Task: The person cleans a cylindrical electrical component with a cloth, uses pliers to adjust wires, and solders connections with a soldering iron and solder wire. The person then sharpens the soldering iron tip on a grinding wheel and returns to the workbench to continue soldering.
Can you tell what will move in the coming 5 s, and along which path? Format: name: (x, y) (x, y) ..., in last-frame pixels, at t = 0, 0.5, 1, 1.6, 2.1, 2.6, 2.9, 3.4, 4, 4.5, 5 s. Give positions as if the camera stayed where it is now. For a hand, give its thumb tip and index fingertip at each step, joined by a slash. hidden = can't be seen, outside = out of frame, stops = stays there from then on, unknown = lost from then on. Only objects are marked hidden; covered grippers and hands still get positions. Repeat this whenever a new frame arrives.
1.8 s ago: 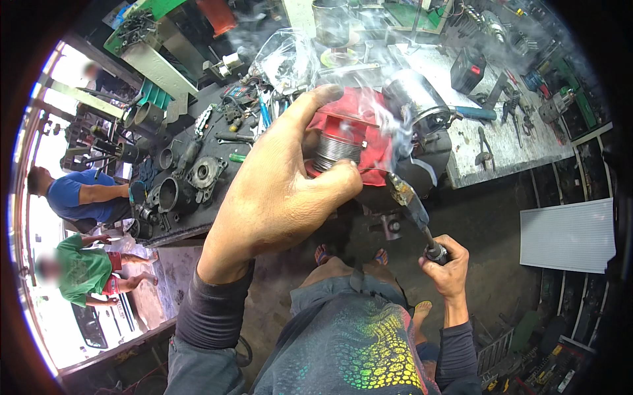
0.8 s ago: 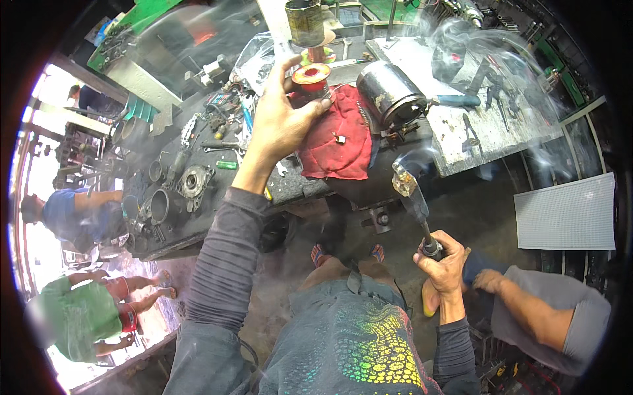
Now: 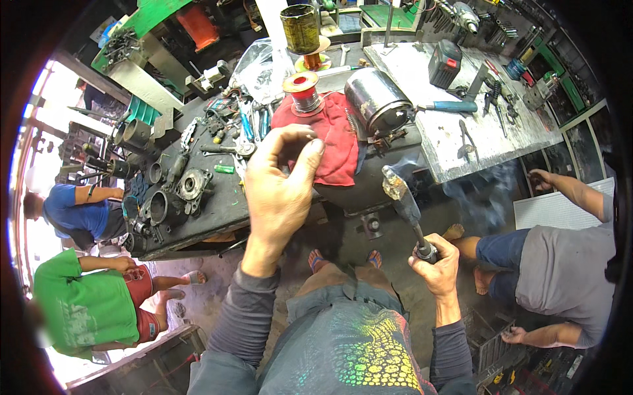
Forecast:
soldering iron with black handle: (410, 215) (411, 211) (406, 209) (406, 207) (404, 208) (403, 207) stops
small carbon brush with wire lead: (337, 148) (351, 154) (360, 155) (361, 158) (360, 160) (354, 161) (351, 161) (352, 165) (351, 167) (348, 164) (335, 163)
left hand: (320, 146)/(315, 139) (343, 158)/(339, 144) (350, 160)/(349, 145) (350, 161)/(348, 149) (348, 165)/(347, 152) unknown

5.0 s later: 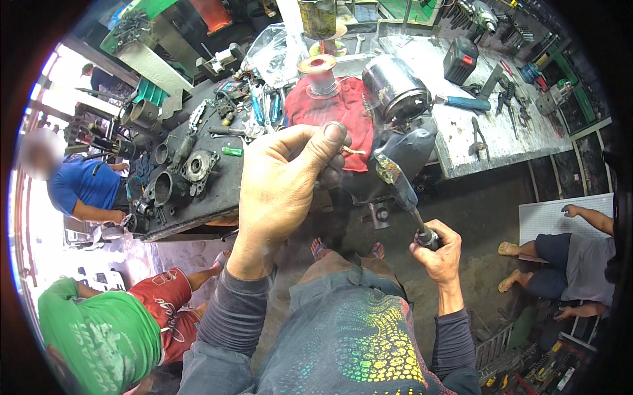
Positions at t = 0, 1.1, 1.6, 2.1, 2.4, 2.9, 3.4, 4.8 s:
soldering iron with black handle: (408, 200) (402, 199) (412, 203) (442, 197) (457, 191) (472, 190) (461, 192) (409, 197)
small carbon brush with wire lead: (350, 150) (350, 139) (350, 135) (343, 126) (342, 129) (340, 131) (338, 131) (371, 143)
left hand: (337, 127)/(343, 149) (339, 112)/(344, 134) (345, 136)/(342, 127) (340, 134)/(333, 123) (344, 142)/(328, 121) (260, 137)/(261, 133) (331, 138)/(332, 108) (366, 131)/(369, 130)
right hand: (413, 248)/(419, 240) (406, 246)/(411, 239) (414, 249)/(419, 240) (429, 247)/(435, 241) (440, 240)/(446, 235) (456, 236)/(462, 233) (448, 239)/(455, 234) (415, 241)/(421, 233)

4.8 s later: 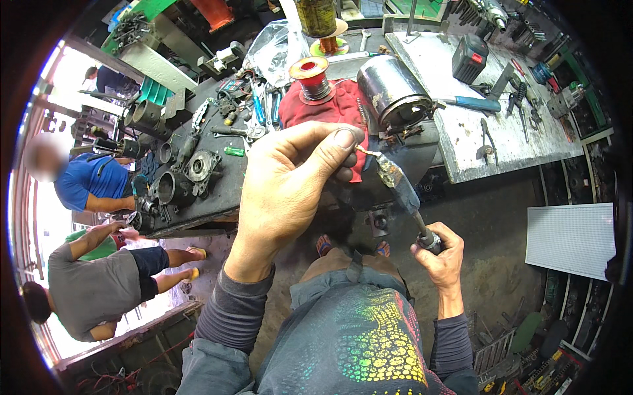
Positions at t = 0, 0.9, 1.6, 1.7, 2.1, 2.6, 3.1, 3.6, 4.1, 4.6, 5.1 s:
soldering iron with black handle: (408, 203) (437, 203) (473, 201) (472, 201) (465, 201) (405, 223) (321, 187) (312, 239) (181, 251) (143, 253) (112, 232)
small carbon brush with wire lead: (362, 149) (322, 125) (326, 125) (326, 125) (326, 125) (326, 125) (326, 125) hidden hidden hidden hidden
left hand: (352, 138)/(358, 135) (310, 123)/(306, 107) (250, 189)/(239, 173) (252, 196)/(241, 180) (248, 194)/(243, 191) (276, 195)/(273, 191) (225, 294)/(225, 292) (210, 319)/(211, 317) (141, 305)/(144, 304) (149, 306)/(152, 307) (78, 219)/(77, 215)
right hand: (412, 250)/(420, 242) (431, 252)/(438, 246) (459, 252)/(466, 245) (460, 251)/(467, 244) (453, 254)/(460, 246) (395, 280)/(403, 272) (330, 237)/(338, 232) (302, 265)/(312, 266) (178, 281)/(183, 279) (147, 258)/(150, 256) (117, 235)/(118, 236)

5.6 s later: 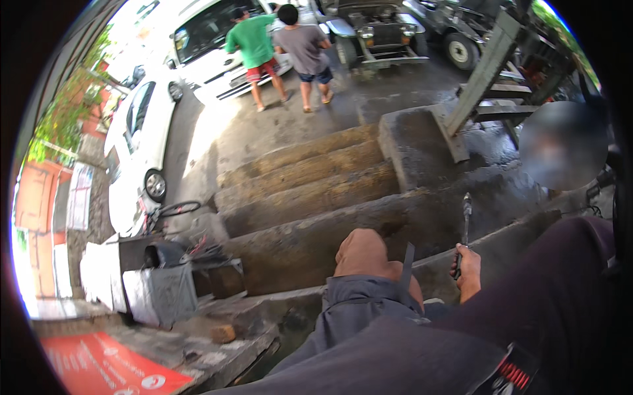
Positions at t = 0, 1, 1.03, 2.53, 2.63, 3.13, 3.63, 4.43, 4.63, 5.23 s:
soldering iron with black handle: (465, 233) (550, 203) (552, 203) hidden (590, 179) (592, 180) (589, 168) (584, 150) stops
right hand: (456, 245)/(455, 253) (544, 205)/(542, 207) (547, 203)/(545, 205) (587, 180)/(586, 181) (588, 180)/(587, 181) (590, 180)/(589, 181) (591, 178)/(592, 179) (582, 148)/(581, 150) stops

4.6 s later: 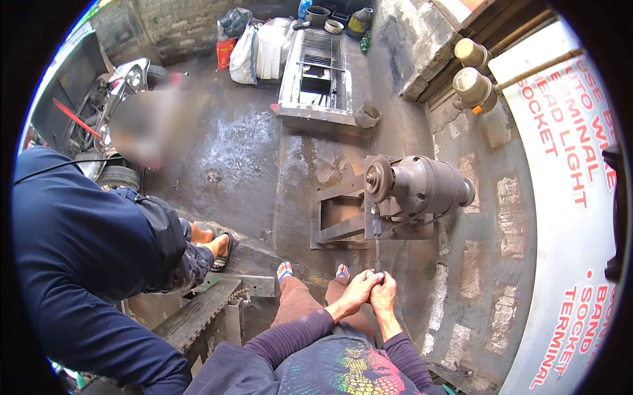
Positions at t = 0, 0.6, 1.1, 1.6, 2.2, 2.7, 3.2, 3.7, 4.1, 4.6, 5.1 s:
soldering iron with black handle: (377, 240) (380, 238) (377, 227) (382, 245) (389, 243) (378, 239) (373, 232) (375, 221) (376, 230) (382, 235) (387, 235)
left hand: (379, 275)/(380, 277) (383, 271)/(381, 278) (387, 259)/(386, 270) (387, 273)/(382, 274) (389, 289)/(375, 270) (378, 275)/(361, 259) (377, 269)/(368, 260) (379, 242)/(377, 241) (384, 259)/(376, 254) (388, 267)/(392, 263) (396, 277)/(402, 270)
right hand: (374, 274)/(373, 276) (377, 271)/(376, 274) (376, 258)/(375, 263) (381, 265)/(378, 275) (389, 275)/(382, 284) (382, 262)/(373, 273) (378, 254)/(370, 268) (381, 228)/(377, 242) (386, 244)/(376, 260) (387, 254)/(385, 270) (389, 268)/(392, 272)

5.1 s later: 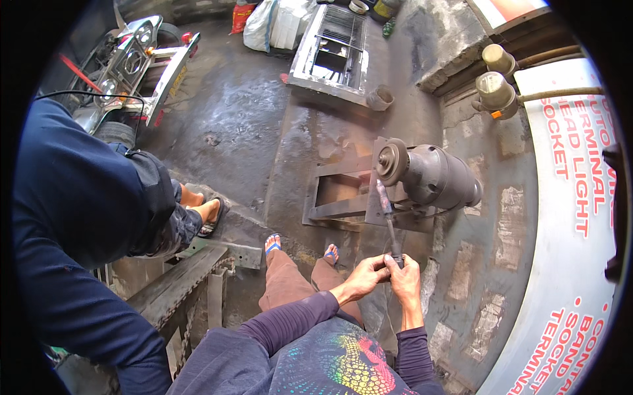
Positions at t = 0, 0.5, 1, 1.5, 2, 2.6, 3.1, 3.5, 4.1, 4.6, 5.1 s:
soldering iron with black handle: (389, 221) (396, 225) (390, 225) (384, 203) (390, 208) (396, 220) (401, 220) (395, 215) (389, 206) (386, 221) (387, 226)
left hand: (393, 267)/(399, 261) (395, 270)/(401, 265) (393, 273)/(398, 265) (402, 239)/(396, 241) (407, 240)/(400, 244) (411, 260)/(409, 253) (414, 260)/(414, 251) (410, 252)/(408, 245) (404, 241)/(400, 232) (391, 257)/(380, 244) (391, 264)/(377, 250)
right hand: (386, 256)/(389, 260) (389, 260)/(389, 264) (388, 261)/(391, 264) (395, 239)/(398, 242) (404, 245)/(407, 247) (402, 256)/(411, 259) (413, 259)/(423, 250) (412, 257)/(420, 243) (405, 244)/(413, 232) (389, 262)/(388, 254) (385, 264)/(382, 262)

